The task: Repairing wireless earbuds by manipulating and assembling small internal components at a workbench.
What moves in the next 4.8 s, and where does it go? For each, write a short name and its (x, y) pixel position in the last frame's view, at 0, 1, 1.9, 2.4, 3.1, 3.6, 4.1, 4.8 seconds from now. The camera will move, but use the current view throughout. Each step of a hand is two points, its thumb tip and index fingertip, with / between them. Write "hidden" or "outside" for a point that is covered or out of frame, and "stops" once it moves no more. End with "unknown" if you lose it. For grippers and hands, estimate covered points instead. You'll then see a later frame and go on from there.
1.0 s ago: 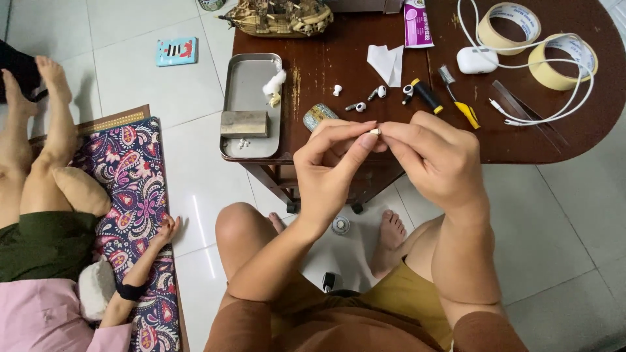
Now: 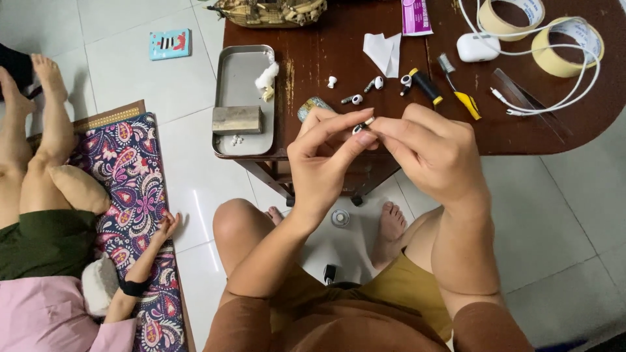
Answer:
small black and white earbud stem assembly: (363, 125) (364, 131) (379, 140) (381, 141) (388, 144) (388, 143) (367, 128) (367, 128)
left hand: (369, 129)/(364, 109) (372, 140)/(360, 124) (383, 149)/(372, 138) (381, 147)/(374, 139) (384, 150)/(378, 139) (384, 153)/(383, 135) (363, 140)/(366, 121) (367, 141)/(365, 124)
right hand: (385, 122)/(371, 124) (384, 122)/(381, 125) (392, 122)/(390, 122) (392, 121)/(392, 124) (390, 123)/(393, 125) (389, 127)/(390, 130) (382, 125)/(382, 129) (383, 126)/(383, 129)

